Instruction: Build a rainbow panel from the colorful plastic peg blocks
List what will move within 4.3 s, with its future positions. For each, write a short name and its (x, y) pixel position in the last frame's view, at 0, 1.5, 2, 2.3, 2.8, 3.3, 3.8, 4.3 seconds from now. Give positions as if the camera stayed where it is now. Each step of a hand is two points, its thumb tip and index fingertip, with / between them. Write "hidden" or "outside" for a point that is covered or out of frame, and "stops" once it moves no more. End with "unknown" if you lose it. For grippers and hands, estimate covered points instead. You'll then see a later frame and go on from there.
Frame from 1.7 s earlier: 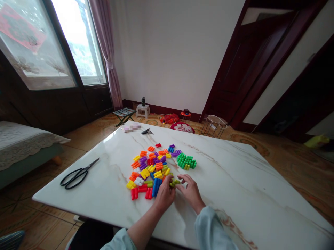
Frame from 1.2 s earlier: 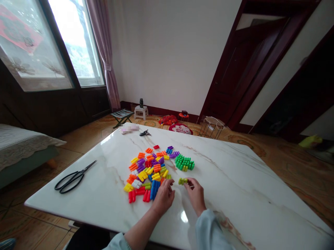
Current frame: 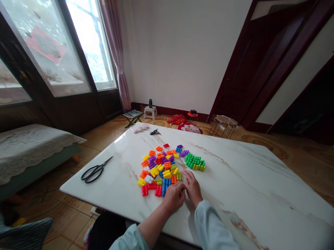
lime green peg block: (179, 177) (181, 180) (182, 178) (182, 179) (182, 178) (185, 178) (185, 187) (198, 186)
lime green peg block: (159, 182) hidden (165, 179) (166, 175) (166, 173) (172, 174) (174, 179) (188, 192)
left hand: (183, 191)/(187, 192) (163, 175)/(165, 175) (164, 180)/(166, 178) (165, 177)/(168, 173) (167, 174)/(165, 172) (172, 176)/(172, 178) (176, 178)/(176, 179) (185, 192)/(187, 191)
right hand: (187, 179)/(182, 172) (182, 182)/(180, 175) (181, 182)/(180, 176) (182, 182)/(180, 175) (182, 181)/(180, 175) (188, 173)/(182, 178) (180, 178)/(180, 181) (199, 183)/(197, 179)

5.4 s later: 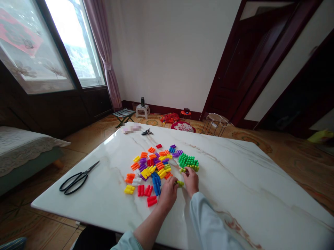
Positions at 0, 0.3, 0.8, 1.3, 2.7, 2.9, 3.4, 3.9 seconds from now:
lime green peg block: (180, 183) (180, 183) (178, 181) (188, 177) hidden hidden hidden hidden
lime green peg block: (167, 167) (167, 167) (167, 167) (167, 167) (167, 166) (166, 167) (179, 178) (182, 183)
left hand: (177, 184)/(180, 182) (177, 184)/(179, 182) (177, 184)/(180, 183) (178, 185)/(179, 183) (177, 187)/(183, 183) (177, 188)/(183, 183) (176, 182)/(176, 174) (178, 188)/(180, 185)
right hand: (184, 172)/(184, 168) (184, 172)/(183, 173) (180, 178)/(178, 179) (188, 180)/(187, 177) (168, 169)/(167, 166) (168, 171)/(167, 168) (184, 177)/(183, 174) (181, 186)/(183, 180)

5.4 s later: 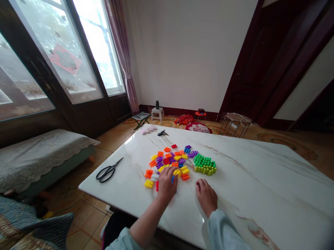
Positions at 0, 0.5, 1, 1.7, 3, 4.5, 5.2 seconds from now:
lime green peg block: hidden hidden hidden (166, 163) hidden (199, 183) (200, 174)
left hand: (176, 176)/(178, 169) (165, 174)/(168, 171) (166, 171)/(165, 168) (167, 165)/(166, 163) (177, 174)/(184, 170) (190, 193)/(195, 180) (191, 188)/(196, 183)
right hand: (198, 184)/(197, 186) (198, 184)/(197, 186) (198, 184)/(197, 186) (198, 184)/(197, 186) (199, 184)/(197, 185) (199, 184)/(198, 178) (199, 175)/(202, 175)

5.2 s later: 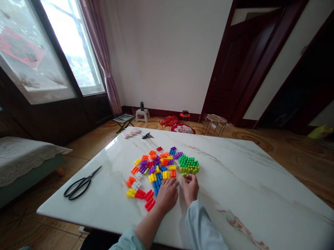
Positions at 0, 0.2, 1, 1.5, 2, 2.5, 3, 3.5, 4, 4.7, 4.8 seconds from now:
orange peg block: hidden hidden hidden hidden (165, 161) (176, 188) (177, 189) (176, 187) (175, 189) (176, 187) (177, 186)
blue peg block: (157, 184) (157, 184) (157, 184) (157, 184) (157, 184) (157, 184) (157, 184) (157, 184) (158, 186) (163, 174) (171, 180)
blue peg block: (156, 192) (156, 192) (156, 192) (156, 192) (156, 192) (156, 192) (156, 192) (156, 192) (158, 194) (158, 179) (164, 181)
left hand: (176, 190)/(181, 185) (176, 190)/(181, 185) (178, 191)/(181, 190) (154, 170)/(157, 167) (165, 169)/(169, 164) (174, 184)/(174, 184) (172, 184)/(176, 185) (169, 199)/(171, 190) (161, 194)/(162, 182) (165, 177)/(163, 176) (169, 178)/(166, 177)
right hand: (184, 176)/(187, 175) (184, 179)/(182, 180) (181, 189)/(176, 182) (182, 191)/(175, 182) (182, 190)/(175, 182) (180, 192)/(179, 176) (177, 191)/(175, 185) (176, 189)/(178, 191) (174, 190)/(177, 193) (176, 187)/(178, 189) (178, 186)/(179, 187)

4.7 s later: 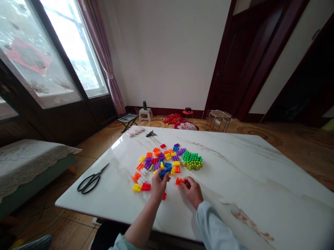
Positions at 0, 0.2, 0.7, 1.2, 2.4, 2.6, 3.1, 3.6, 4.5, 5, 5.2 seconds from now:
orange peg block: (180, 181) (181, 181) (183, 179) (179, 188) (178, 171) (177, 172) hidden hidden hidden hidden hidden
blue peg block: (167, 169) (174, 175) (179, 184) (178, 181) (175, 166) hidden hidden hidden hidden hidden hidden
blue peg block: (162, 174) (168, 176) (171, 183) hidden hidden hidden hidden hidden hidden hidden hidden
blue peg block: hidden hidden hidden hidden hidden hidden hidden hidden (164, 171) (167, 172) (172, 175)
left hand: (169, 172)/(167, 171) (173, 172)/(170, 172) (177, 178)/(175, 179) (175, 180)/(178, 182) (170, 179)/(168, 171) (168, 180)/(165, 170) (165, 180)/(160, 170) (166, 180)/(161, 169) (168, 182)/(168, 171) (169, 186)/(171, 174) (170, 185)/(173, 179)
right hand: (181, 182)/(182, 183) (182, 181)/(183, 182) (184, 181)/(185, 182) (183, 184)/(182, 187) (182, 169)/(180, 171) (180, 171)/(178, 173) (173, 160)/(172, 156) (166, 162)/(163, 162) (191, 172)/(191, 169) (183, 180)/(182, 180) (181, 182)/(180, 174)

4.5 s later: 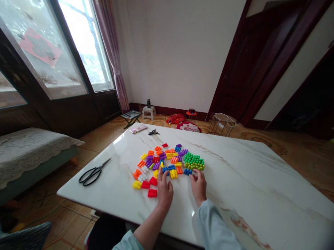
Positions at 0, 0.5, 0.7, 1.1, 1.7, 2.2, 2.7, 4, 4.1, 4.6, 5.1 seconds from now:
blue peg block: (188, 172) (180, 173) stops
blue peg block: (165, 170) (168, 172) (173, 175) (174, 181) (173, 181) (179, 186) (202, 179) (196, 173) (197, 173) (194, 172) (192, 173)
left hand: (168, 182)/(169, 171) (170, 186)/(172, 174) (170, 185)/(173, 179) (169, 183)/(171, 181) (169, 181)/(172, 179) (175, 184)/(177, 182) (175, 184)/(178, 182) (174, 185)/(178, 182) (174, 185)/(178, 182) (172, 182)/(175, 180) (168, 179)/(168, 173)
right hand: (192, 174)/(192, 171) (184, 181)/(183, 181) (181, 183)/(181, 175) (185, 185)/(180, 182) (182, 183)/(179, 172) (181, 189)/(175, 185) (203, 181)/(204, 178) (195, 172)/(194, 168) (198, 175)/(197, 170) (195, 172)/(194, 168) (170, 178)/(166, 176)

